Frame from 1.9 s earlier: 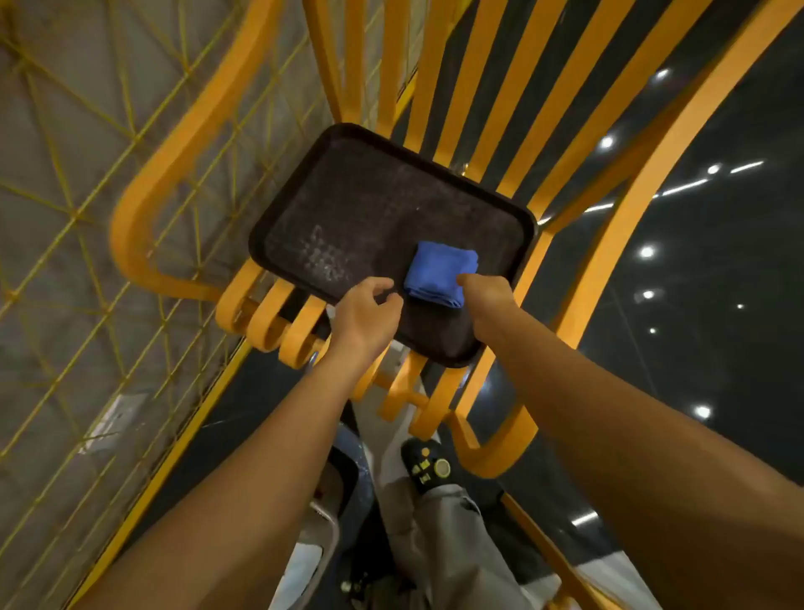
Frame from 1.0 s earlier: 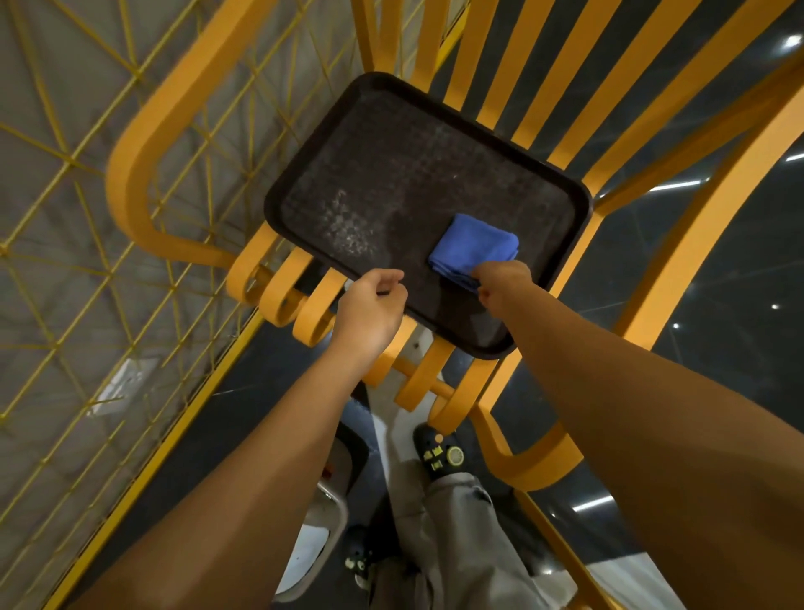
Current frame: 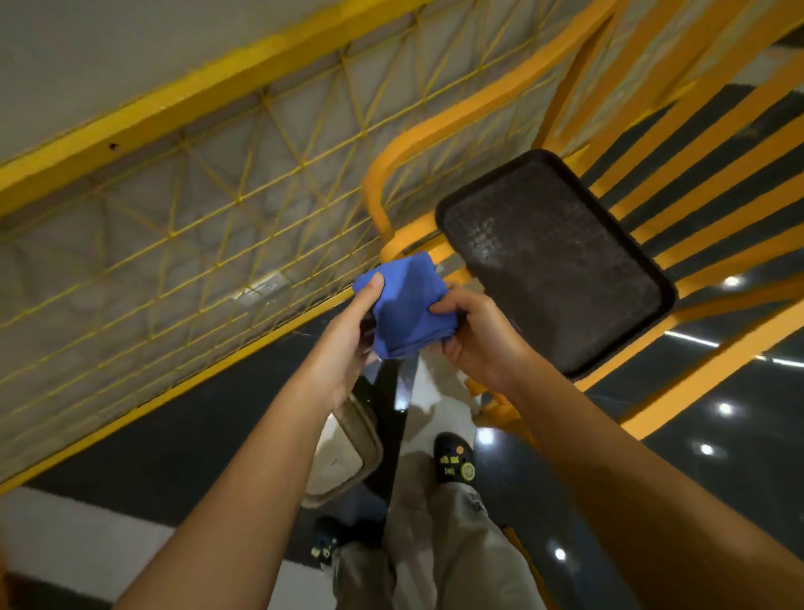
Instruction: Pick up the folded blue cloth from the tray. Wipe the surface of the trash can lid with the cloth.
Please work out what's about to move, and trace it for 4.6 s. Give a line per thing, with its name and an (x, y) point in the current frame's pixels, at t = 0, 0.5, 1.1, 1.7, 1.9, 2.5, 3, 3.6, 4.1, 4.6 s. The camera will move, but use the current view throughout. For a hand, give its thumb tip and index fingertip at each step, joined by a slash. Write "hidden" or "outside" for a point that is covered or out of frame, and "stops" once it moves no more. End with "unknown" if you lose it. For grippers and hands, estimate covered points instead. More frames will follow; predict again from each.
blue cloth: (406, 306) (263, 396) (271, 443) (297, 539) (281, 563) (252, 534) (272, 454) (275, 438) (271, 435) (265, 433)
left hand: (384, 281)/(401, 294) (249, 387)/(259, 375) (243, 437)/(262, 423) (261, 563)/(301, 516) (229, 596)/(274, 530) (236, 533)/(246, 518) (281, 461)/(251, 442) (278, 445)/(257, 428) (272, 444)/(264, 434) (267, 440)/(262, 433)
right hand: (427, 303)/(411, 290) (271, 378)/(290, 353) (250, 444)/(254, 435) (284, 530)/(292, 499) (270, 550)/(277, 501) (316, 499)/(318, 457) (320, 439)/(314, 404) (328, 445)/(315, 408) stops

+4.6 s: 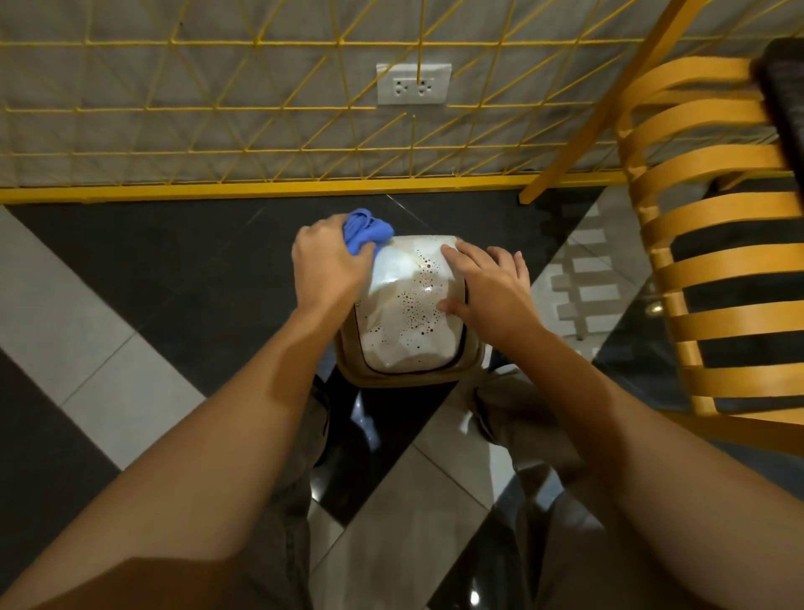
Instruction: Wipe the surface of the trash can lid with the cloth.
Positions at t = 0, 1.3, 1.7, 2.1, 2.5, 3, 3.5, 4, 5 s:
blue cloth: (364, 231) (368, 220) (379, 220) (408, 241) (383, 265) (380, 288) (393, 286) (388, 312) (453, 288)
white trash can swing lid: (410, 304) (410, 304) (410, 304) (410, 304) (410, 304) (410, 304) (410, 304) (411, 267) (403, 305)
left hand: (369, 237)/(360, 230) (370, 221)/(353, 217) (378, 226)/(363, 225) (409, 247)/(397, 236) (390, 272)/(378, 261) (386, 301)/(371, 275) (401, 289)/(386, 283) (388, 290)/(381, 295) (425, 295)/(432, 261)
right hand: (439, 300)/(447, 240) (438, 302)/(446, 241) (438, 302)/(446, 242) (438, 301)/(446, 241) (438, 301)/(446, 240) (439, 300)/(446, 240) (439, 300)/(447, 239) (443, 268)/(457, 227) (426, 272)/(427, 275)

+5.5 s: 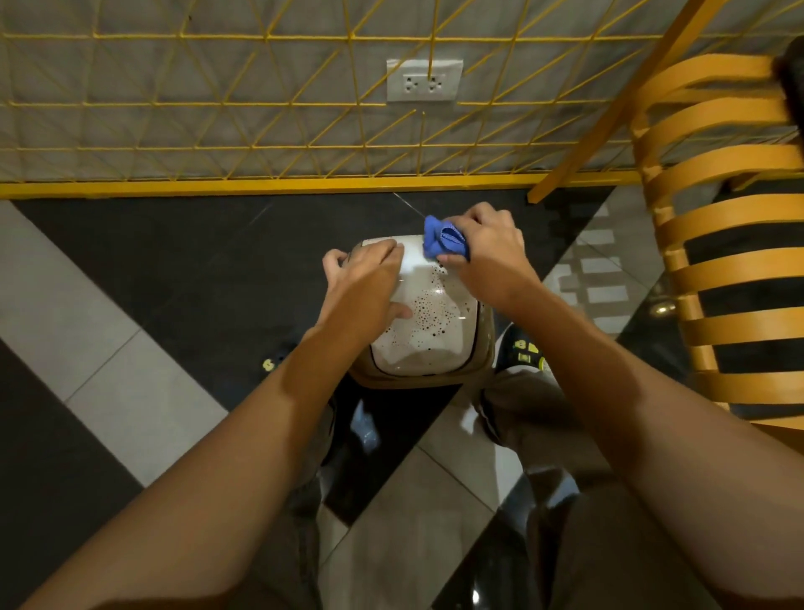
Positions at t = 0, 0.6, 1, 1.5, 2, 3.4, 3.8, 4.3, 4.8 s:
blue cloth: (445, 239) (466, 244) (437, 291) (440, 290) (499, 258) (434, 233) (423, 248) (451, 266) (457, 297)
left hand: (413, 309)/(401, 241) (413, 312)/(404, 241) (413, 311)/(403, 238) (415, 312)/(405, 241) (422, 311)/(406, 242) (423, 311)/(407, 247) (423, 311)/(412, 256) (425, 313)/(408, 245) (411, 274)/(408, 263)
right hand: (437, 245)/(445, 213) (458, 248)/(468, 238) (433, 305)/(440, 283) (437, 303)/(445, 280) (492, 249)/(501, 246) (424, 231)/(441, 233) (414, 246)/(433, 240) (448, 275)/(455, 258) (458, 302)/(451, 276)

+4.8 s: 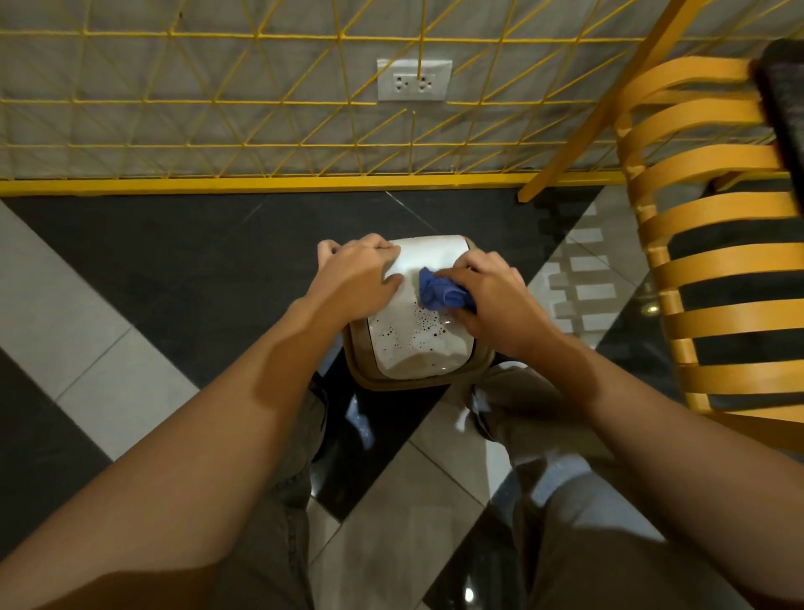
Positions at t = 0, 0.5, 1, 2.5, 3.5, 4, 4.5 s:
blue cloth: (443, 292) (428, 318) (439, 287) (433, 256) (390, 296) (390, 292) (391, 287)
left hand: (399, 270)/(397, 259) (403, 277)/(396, 251) (402, 277)/(397, 251) (401, 201)/(416, 229) (384, 319)/(390, 265) unknown
right hand: (445, 296)/(438, 272) (436, 332)/(424, 303) (440, 297)/(439, 275) (432, 227)/(422, 224) (450, 288)/(428, 257) stops

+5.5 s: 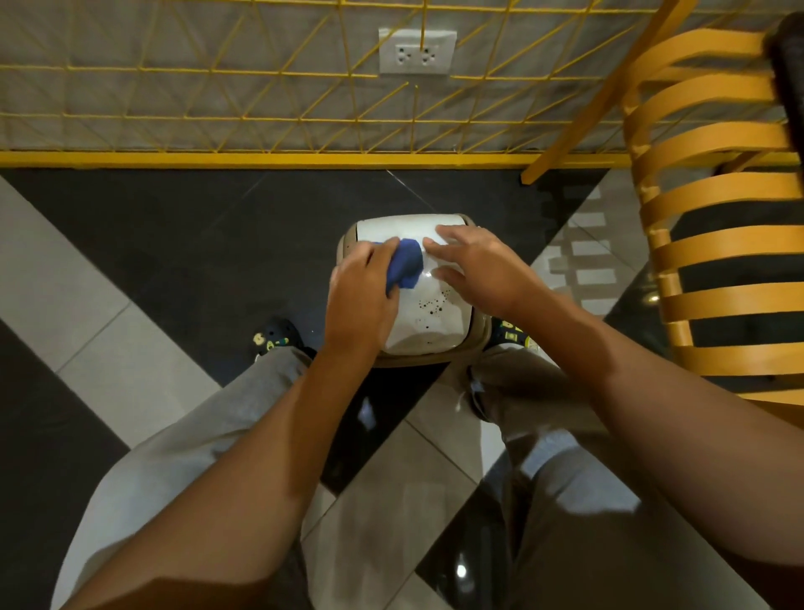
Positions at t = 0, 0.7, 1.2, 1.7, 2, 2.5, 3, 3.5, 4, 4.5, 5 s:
blue cloth: (403, 263) (431, 314) (457, 324) (472, 304) (423, 296) (479, 298) (515, 334) (464, 280) (460, 297) (403, 318) (378, 326)
left hand: (389, 272)/(385, 234) (409, 332)/(424, 298) (454, 334)/(458, 315) (463, 310)/(466, 296) (426, 289)/(407, 279) (469, 272)/(473, 285) (439, 289)/(445, 222) (422, 291)/(441, 213) (421, 292)/(439, 212) (419, 285)/(441, 213) (418, 277)/(441, 212)
right hand: (438, 266)/(425, 236) (449, 251)/(426, 234) (434, 222)/(427, 246) (429, 230)/(432, 240) (456, 211)/(437, 229) (485, 269)/(460, 270) (499, 334)/(521, 309) (461, 308)/(472, 269) (458, 317)/(480, 277) (415, 331)/(418, 297) (394, 335)/(387, 304)

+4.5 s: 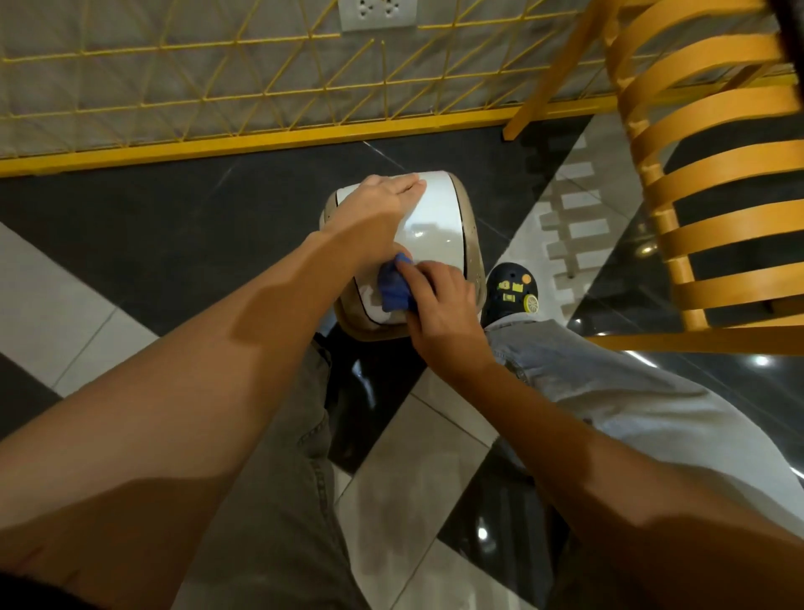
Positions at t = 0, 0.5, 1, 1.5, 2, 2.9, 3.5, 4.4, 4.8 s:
blue cloth: (396, 285) (371, 297) (365, 305) (373, 308) (410, 301) (439, 305) (393, 314) (421, 299) (430, 301)
left hand: (409, 250)/(423, 170) (406, 241)/(423, 170) (404, 241)/(423, 169) (406, 241)/(422, 168) (406, 244)/(423, 171) (415, 277)/(420, 177) stops
right hand: (410, 297)/(409, 262) (388, 304)/(378, 273) (382, 306)/(371, 282) (389, 314)/(377, 291) (427, 316)/(419, 288) (436, 321)/(450, 303) (394, 314)/(408, 307) (422, 296)/(432, 296) (433, 295)/(443, 298)

